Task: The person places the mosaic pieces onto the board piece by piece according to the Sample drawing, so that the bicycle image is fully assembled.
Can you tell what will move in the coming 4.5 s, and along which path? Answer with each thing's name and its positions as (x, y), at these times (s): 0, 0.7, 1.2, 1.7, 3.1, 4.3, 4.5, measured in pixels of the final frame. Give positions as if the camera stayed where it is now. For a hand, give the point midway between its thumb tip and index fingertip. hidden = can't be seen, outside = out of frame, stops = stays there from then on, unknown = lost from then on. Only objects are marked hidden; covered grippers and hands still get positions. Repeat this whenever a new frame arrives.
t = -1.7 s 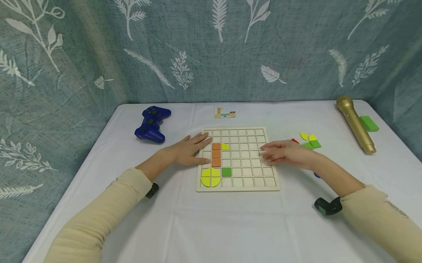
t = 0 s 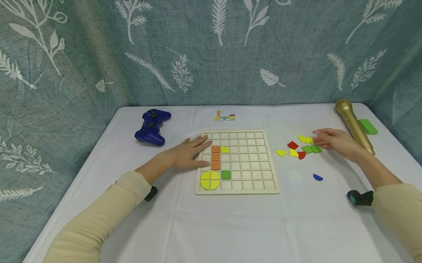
green square tile: (316, 149) (317, 151) (322, 151) (328, 143) (258, 165) (236, 174) (236, 174)
right hand: (303, 133) (304, 147) (305, 147) (311, 144) (250, 162) (229, 170) (230, 168)

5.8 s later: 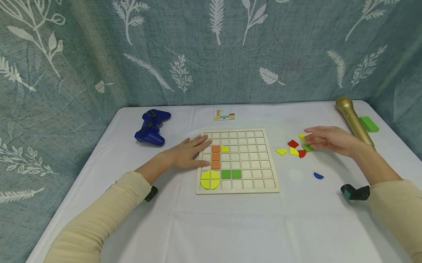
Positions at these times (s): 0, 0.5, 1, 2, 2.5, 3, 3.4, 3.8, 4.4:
green square tile: (308, 148) (308, 148) (309, 151) (312, 147) (292, 152) (268, 165) (252, 171) (247, 173) (247, 173)
right hand: (295, 131) (293, 133) (296, 144) (299, 145) (281, 149) (260, 163) (244, 169) (240, 171) (243, 165)

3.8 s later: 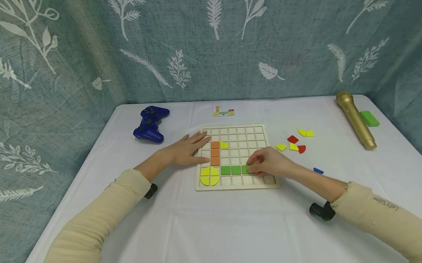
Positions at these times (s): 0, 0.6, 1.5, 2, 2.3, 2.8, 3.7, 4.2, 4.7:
blue semicircle tile: (318, 171) (318, 171) (318, 171) (318, 171) (317, 169) (318, 168) (317, 165) stops
right hand: (239, 167) (242, 162) (289, 154) (301, 165) (301, 163) (305, 161) (308, 160) (303, 158) (303, 160)

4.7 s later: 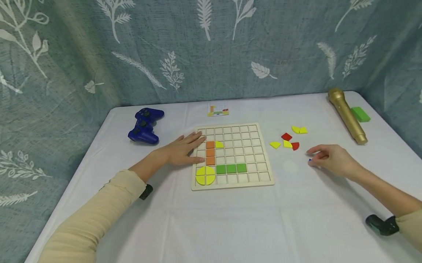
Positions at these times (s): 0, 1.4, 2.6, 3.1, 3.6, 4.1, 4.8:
blue semicircle tile: (311, 159) (266, 165) (233, 178) stops
right hand: (297, 157) (256, 167) (224, 176) (225, 173) (222, 173) (237, 160) (275, 134)

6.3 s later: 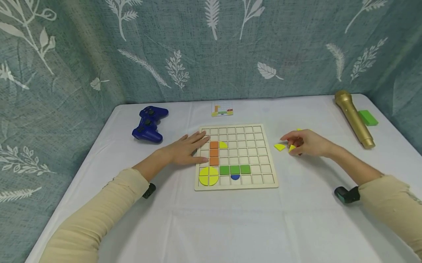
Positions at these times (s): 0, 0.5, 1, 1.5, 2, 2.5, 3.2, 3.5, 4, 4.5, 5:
yellow quarter-circle tile: (292, 148) (286, 146) (269, 158) (256, 167) stops
right hand: (275, 146) (273, 144) (259, 157) (246, 165) (245, 161) (244, 162) (260, 137) (276, 129) (269, 142) (265, 145) (267, 149)

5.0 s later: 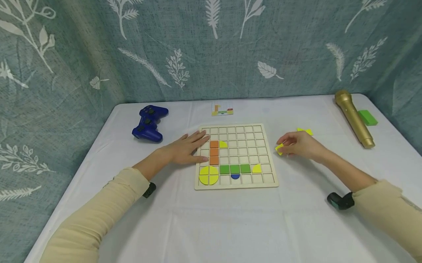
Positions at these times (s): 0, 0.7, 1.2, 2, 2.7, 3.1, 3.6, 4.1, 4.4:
yellow quarter-circle tile: (280, 149) (268, 166) (259, 175) stops
right hand: (267, 148) (258, 165) (251, 174) (247, 172) (257, 166) (278, 148) (301, 130) (303, 118) (298, 117)

